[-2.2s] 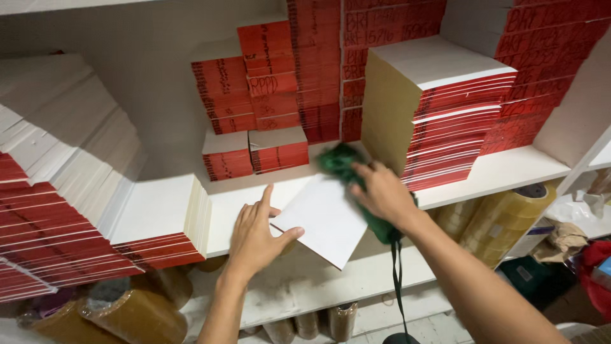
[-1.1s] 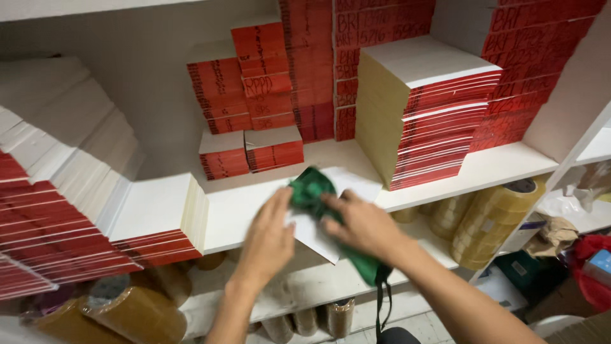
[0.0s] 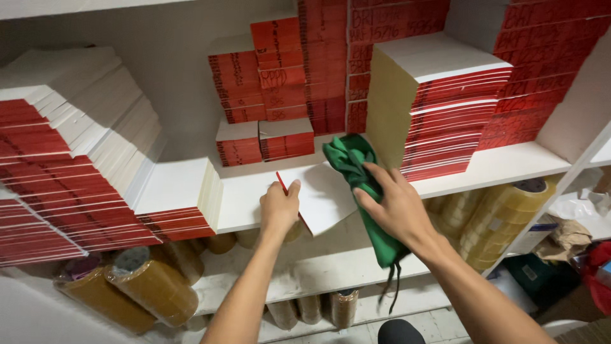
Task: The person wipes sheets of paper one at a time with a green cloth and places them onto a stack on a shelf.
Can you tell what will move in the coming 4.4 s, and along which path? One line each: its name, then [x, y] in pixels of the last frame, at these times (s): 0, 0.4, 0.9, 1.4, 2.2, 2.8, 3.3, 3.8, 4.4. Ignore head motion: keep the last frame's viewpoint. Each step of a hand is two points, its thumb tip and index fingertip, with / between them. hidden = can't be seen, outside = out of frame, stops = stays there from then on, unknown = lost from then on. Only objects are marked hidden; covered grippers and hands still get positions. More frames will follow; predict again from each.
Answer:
green cloth bag: [368, 196] [352, 192] [359, 186] [313, 207] [345, 179] [322, 195] [311, 211] [369, 186] [401, 212]
white paper pad with red spine: [320, 197] [317, 200] [321, 198] [337, 188] [316, 195] [330, 190] [337, 187] [320, 195] [325, 190]
left hand: [297, 183]/[290, 194] [299, 209]/[281, 204] [306, 215]/[287, 192] [309, 239]/[281, 171] [311, 225]/[275, 175] [310, 221]/[276, 175] [299, 226]/[273, 172] [309, 222]/[292, 188] [327, 213]/[323, 214]
right hand: [359, 194]/[365, 166] [341, 186]/[349, 170] [350, 186]/[353, 164] [303, 210]/[302, 184] [334, 177]/[344, 160] [314, 192]/[316, 173] [297, 214]/[297, 187] [356, 178]/[365, 162] [388, 206]/[394, 183]

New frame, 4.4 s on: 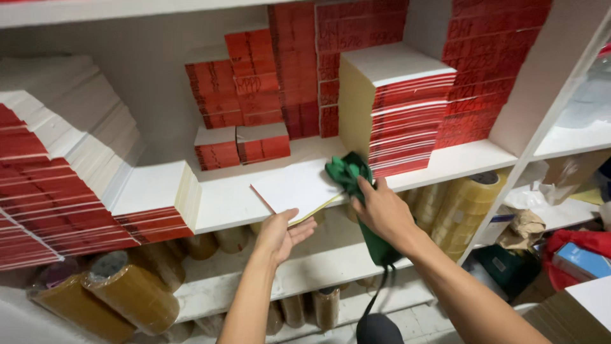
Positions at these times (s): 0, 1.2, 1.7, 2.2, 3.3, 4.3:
green cloth bag: [366, 205] [477, 183] [476, 182] [475, 183] [570, 315] outside
white paper pad with red spine: [298, 189] [410, 73] [399, 62] [401, 58] [399, 69] [399, 69]
white paper pad with red spine: [594, 304] [594, 304] [594, 304] [594, 304] [594, 304] [561, 309]
left hand: [298, 209]/[296, 211] [405, 95]/[391, 76] [410, 77]/[390, 71] [425, 88]/[411, 59] [494, 217]/[511, 184] [585, 309]/[582, 296]
right hand: [353, 200]/[359, 179] [463, 171]/[473, 158] [463, 171]/[473, 157] [460, 170]/[476, 158] [553, 301]/[601, 264] outside

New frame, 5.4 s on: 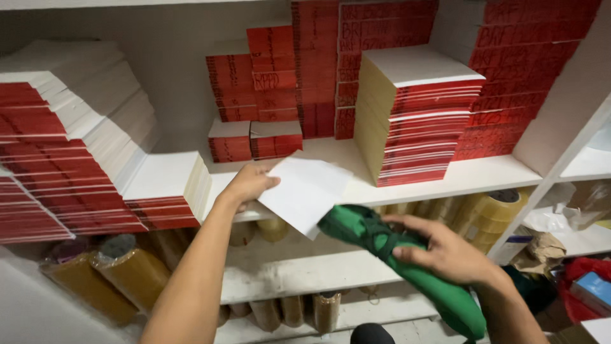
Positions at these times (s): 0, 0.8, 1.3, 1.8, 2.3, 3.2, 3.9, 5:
green cloth bag: [401, 260] [324, 190] [339, 178] [347, 173] [335, 177] [345, 177] [347, 169] [346, 169]
white paper pad with red spine: [304, 193] [288, 196] [289, 190] [291, 188] [292, 190] [294, 189] [299, 190] [306, 187]
left hand: [279, 182]/[278, 173] [256, 205]/[252, 178] [267, 200]/[259, 176] [267, 198]/[262, 182] [265, 201]/[250, 168] [267, 202]/[249, 168] [281, 226]/[280, 194] [291, 190]/[289, 194]
right hand: [396, 252]/[378, 220] [312, 185]/[308, 173] [328, 173]/[331, 162] [329, 170]/[337, 158] [320, 174]/[329, 157] [330, 171]/[331, 161] [326, 165]/[337, 149] [341, 166]/[350, 140]

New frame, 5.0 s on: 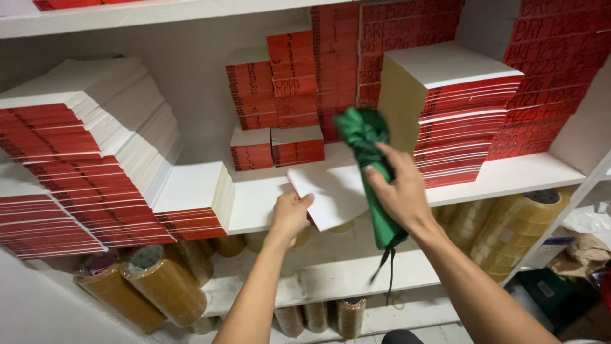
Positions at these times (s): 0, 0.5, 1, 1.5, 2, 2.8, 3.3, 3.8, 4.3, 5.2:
green cloth bag: [374, 174] [363, 192] [377, 179] [345, 185] [323, 204] [365, 178] [330, 207] [387, 198] [525, 195] [536, 185]
white paper pad with red spine: [332, 194] [323, 201] [329, 199] [328, 200] [342, 193] [329, 199] [347, 190] [327, 198] [342, 181] [457, 74]
left hand: [316, 196]/[313, 200] [295, 209]/[283, 179] [312, 228]/[279, 177] [312, 228]/[278, 176] [313, 228]/[276, 173] [313, 226]/[278, 175] [313, 227]/[280, 176] [290, 212]/[300, 241] [321, 201]/[307, 195] [442, 100]/[456, 84]
right hand: [369, 171]/[377, 144] [347, 186]/[356, 169] [361, 175]/[372, 159] [328, 185]/[338, 172] [309, 203]/[307, 182] [355, 169]/[359, 164] [311, 206]/[316, 188] [373, 192]/[377, 174] [529, 175]/[527, 163] [527, 176]/[540, 162]

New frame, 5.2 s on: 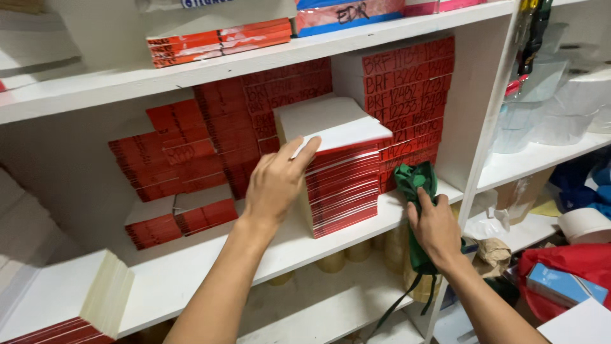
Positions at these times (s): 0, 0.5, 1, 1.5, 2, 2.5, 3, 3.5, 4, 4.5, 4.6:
green cloth bag: [420, 212] [420, 213] [420, 214] [420, 214] [459, 275] outside outside outside outside [319, 304] [289, 276]
white paper pad with red spine: [580, 326] [580, 326] [580, 326] [580, 326] [580, 326] [580, 326] outside [492, 319] [307, 264] [254, 264] [252, 268]
left hand: [305, 159]/[316, 142] [323, 138]/[320, 132] [318, 147]/[293, 131] [315, 136]/[288, 136] [325, 147]/[290, 132] outside outside [494, 320]/[498, 291] [270, 271]/[283, 246] [219, 261]/[216, 245] [221, 260]/[216, 244]
right hand: [410, 206]/[419, 190] [409, 205]/[418, 190] [406, 209]/[419, 191] [407, 208]/[419, 191] [447, 270]/[471, 229] outside outside outside outside/[363, 307] [308, 313]/[306, 267] [273, 278]/[276, 237]

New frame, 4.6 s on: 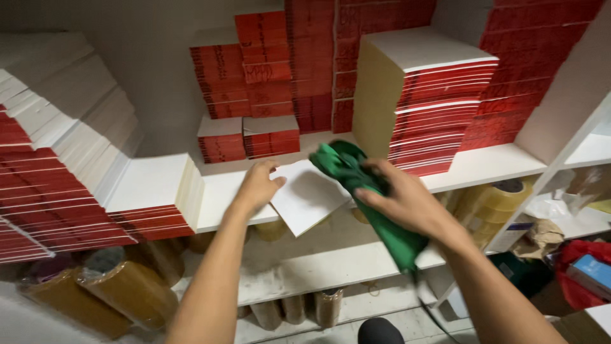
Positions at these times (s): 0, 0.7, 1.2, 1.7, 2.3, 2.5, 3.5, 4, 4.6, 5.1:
green cloth bag: [372, 199] [300, 200] [294, 211] [324, 184] [358, 196] [354, 207] [308, 184] [299, 208] [299, 204] [362, 189]
white paper pad with red spine: [305, 196] [308, 184] [314, 182] [294, 192] [301, 191] [297, 192] [301, 190] [318, 179] [322, 176] [308, 192]
left hand: [285, 180]/[279, 165] [274, 214]/[240, 159] [271, 213]/[240, 162] [276, 215]/[241, 161] [278, 218]/[246, 163] [277, 219]/[246, 163] [279, 218]/[240, 162] [274, 217]/[241, 164] [278, 211]/[244, 157] [281, 222]/[279, 181]
right hand: [360, 197]/[361, 161] [289, 202]/[289, 176] [277, 219]/[274, 190] [307, 182]/[306, 164] [353, 181]/[359, 173] [344, 192]/[350, 179] [296, 179]/[294, 164] [281, 211]/[280, 189] [275, 204]/[284, 184] [350, 187]/[364, 165]

